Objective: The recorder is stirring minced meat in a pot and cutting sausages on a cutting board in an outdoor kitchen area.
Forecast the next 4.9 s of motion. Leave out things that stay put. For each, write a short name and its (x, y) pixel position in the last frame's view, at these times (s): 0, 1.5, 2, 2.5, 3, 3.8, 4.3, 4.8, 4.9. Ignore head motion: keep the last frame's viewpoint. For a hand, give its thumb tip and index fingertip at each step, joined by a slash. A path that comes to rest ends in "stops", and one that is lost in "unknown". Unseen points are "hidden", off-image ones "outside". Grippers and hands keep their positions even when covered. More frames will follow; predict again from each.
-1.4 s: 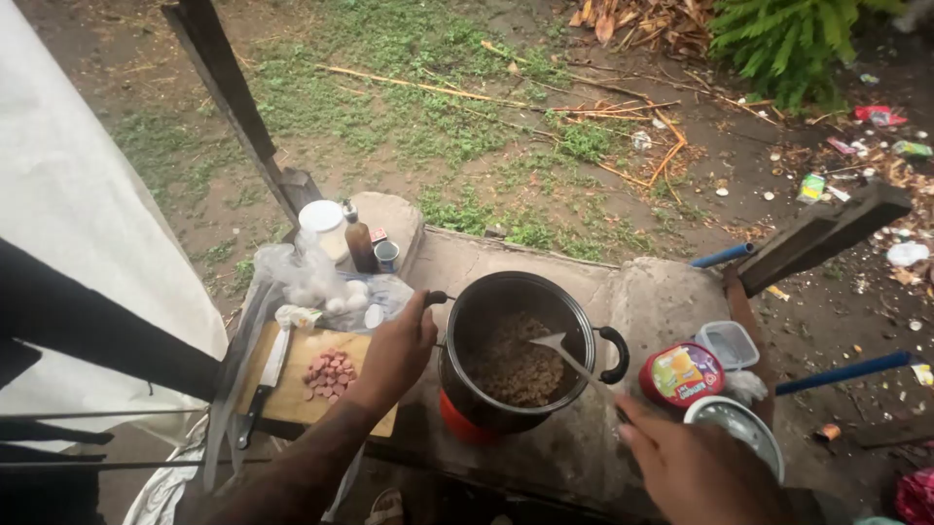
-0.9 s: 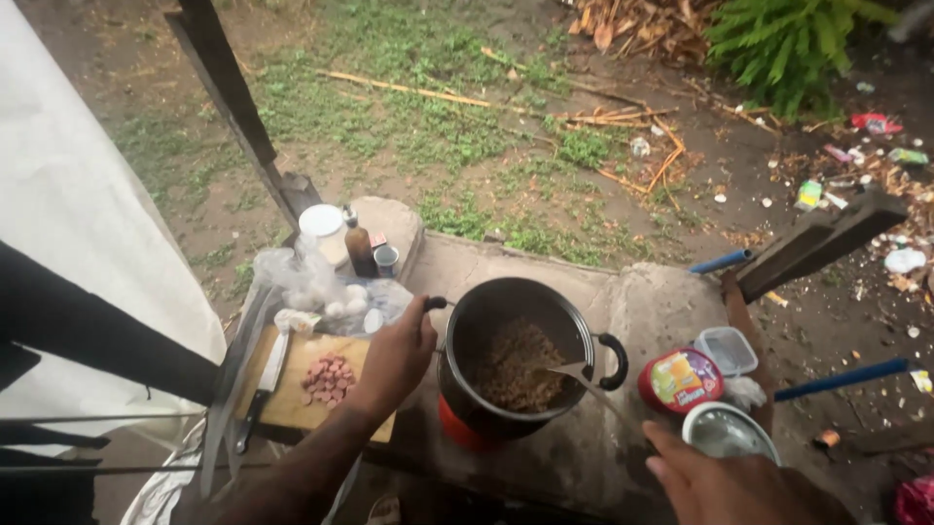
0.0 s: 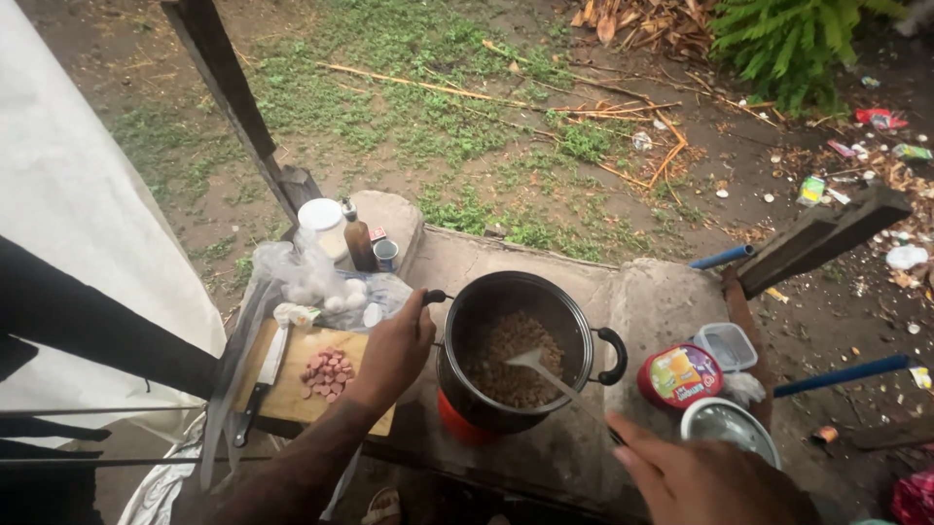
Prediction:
metal slotted spatula: (569, 391) (586, 390) (588, 368) (596, 377) (550, 366) (601, 385) (570, 371) (574, 368) (580, 368)
right hand: (626, 464)/(614, 425) (634, 456)/(625, 421) (651, 444)/(649, 437) (645, 439)/(636, 396) (589, 408)/(582, 375) (647, 429)/(636, 401) (608, 407)/(598, 386) (608, 409)/(602, 381) (615, 407)/(607, 379)

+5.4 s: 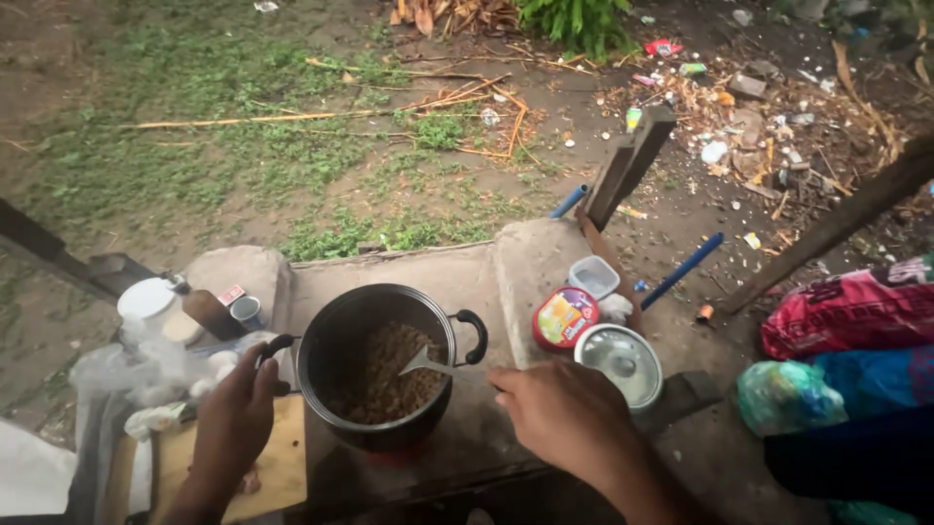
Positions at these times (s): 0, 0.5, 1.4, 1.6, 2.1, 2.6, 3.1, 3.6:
metal slotted spatula: (461, 372) (448, 366) (458, 388) (458, 390) (436, 359) (452, 357) (445, 355) (473, 368)
right hand: (501, 402)/(492, 381) (484, 395)/(479, 384) (496, 415)/(486, 398) (496, 416)/(486, 400) (474, 384)/(469, 360) (490, 382)/(483, 360) (482, 370)/(477, 356) (519, 384)/(515, 364)

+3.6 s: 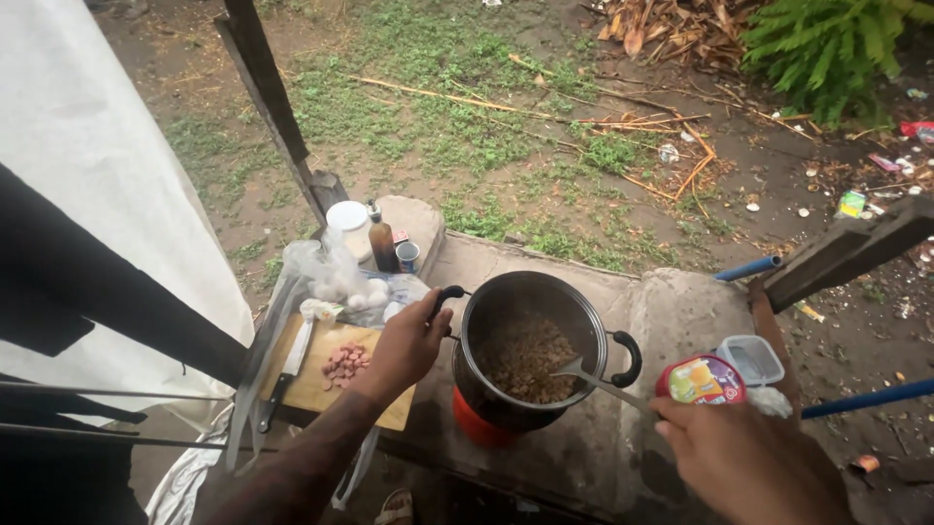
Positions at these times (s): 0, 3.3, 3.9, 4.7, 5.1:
metal slotted spatula: (616, 392) (607, 418) (642, 442) (594, 384) (595, 389)
left hand: (448, 312)/(443, 292) (326, 255)/(324, 251) (323, 254)/(302, 240) (442, 304)/(448, 286) (446, 309)/(448, 287)
right hand: (665, 429)/(662, 408) (637, 511)/(614, 509) outside (631, 423)/(643, 404) (641, 429)/(651, 409)

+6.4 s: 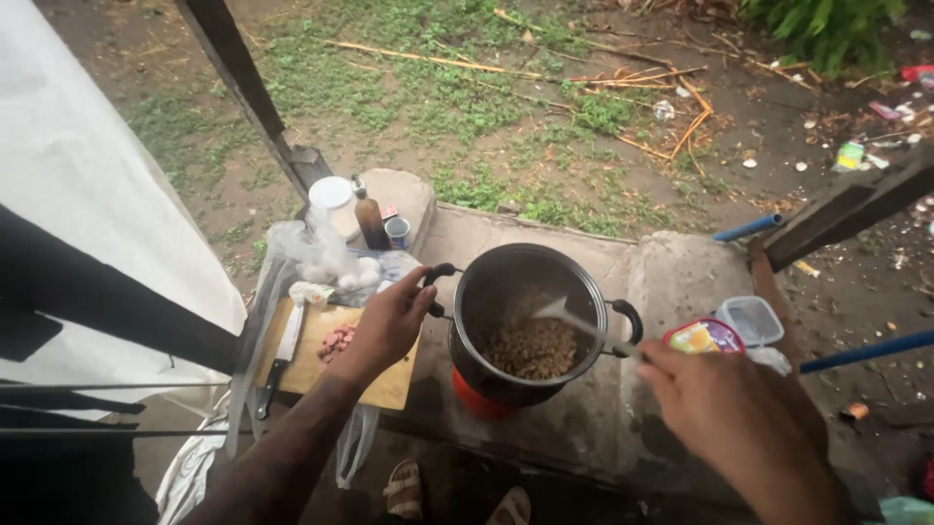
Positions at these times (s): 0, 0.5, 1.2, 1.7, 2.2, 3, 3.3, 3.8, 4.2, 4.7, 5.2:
metal slotted spatula: (601, 335) (561, 320) (614, 373) (632, 360) (614, 346) (582, 335) (580, 350) (594, 346) (600, 368) (616, 355) (614, 364)
right hand: (633, 363)/(637, 342) (601, 349)/(602, 331) (666, 407)/(675, 397) (672, 397)/(676, 386) (653, 371)/(660, 366) (622, 366)/(625, 347) (620, 383)/(621, 363) (630, 387)/(634, 363) (643, 402)/(648, 378) (676, 416)/(684, 400) (662, 446)/(662, 433)

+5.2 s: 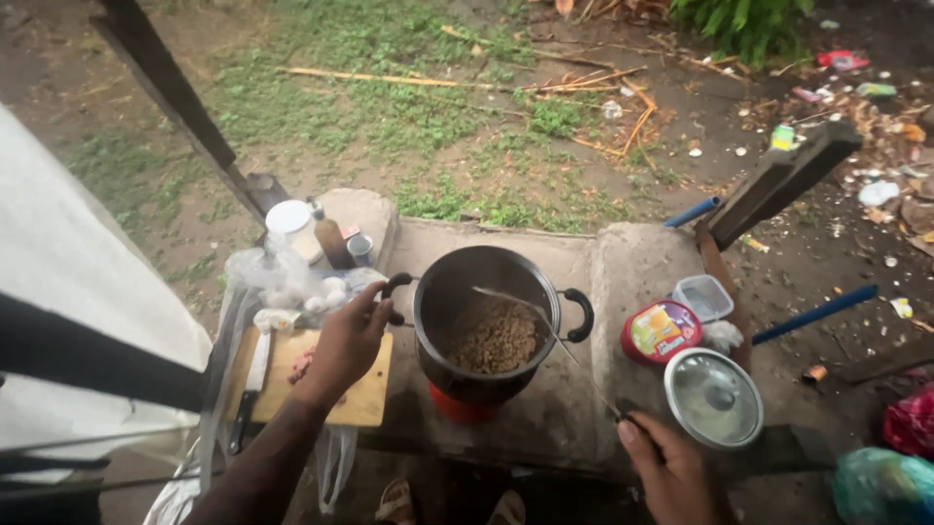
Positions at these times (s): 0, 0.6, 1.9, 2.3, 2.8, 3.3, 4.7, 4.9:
metal slotted spatula: (576, 362) (534, 406) (694, 374) (696, 314) (648, 295) (696, 315) (710, 449) (709, 450)
round glass pot lid: (714, 398) (714, 398) (715, 404) (712, 345) (653, 322) (673, 327) (661, 324) (661, 324)
left hand: (389, 309)/(385, 289) (394, 310)/(389, 284) (593, 476)/(594, 460) (577, 496)/(574, 483) (581, 502)/(577, 494) (663, 435)/(642, 410) (622, 430)/(618, 427) (622, 430)/(618, 427)
right hand: (627, 435)/(628, 422) (596, 471)/(587, 472) (709, 407)/(716, 402) (705, 352)/(711, 351) (661, 323)/(664, 318) (701, 342)/(706, 332) (748, 473)/(749, 476) (745, 474)/(742, 473)

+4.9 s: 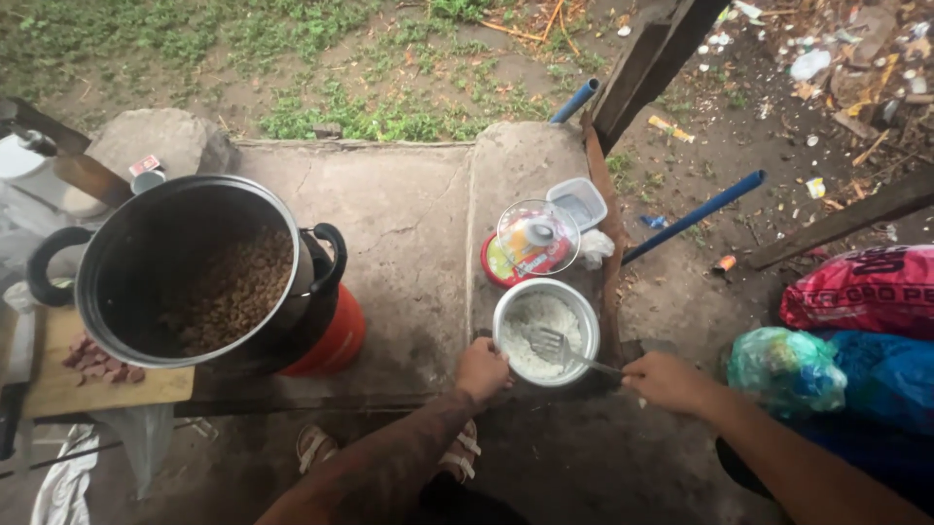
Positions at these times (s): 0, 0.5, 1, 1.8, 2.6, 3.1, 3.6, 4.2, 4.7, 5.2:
metal slotted spatula: (595, 365) (589, 382) (588, 360) (570, 360) (588, 336) (589, 347) (585, 344) (598, 321) (585, 341) (586, 346)
right hand: (627, 386)/(626, 385) (613, 395)/(608, 404) (618, 396)/(619, 399) (600, 397)/(600, 386) (617, 364)/(621, 369) (611, 378)/(612, 371) (625, 386)/(611, 358) (626, 364)/(621, 336) (603, 377)/(594, 350) (608, 387)/(601, 356)

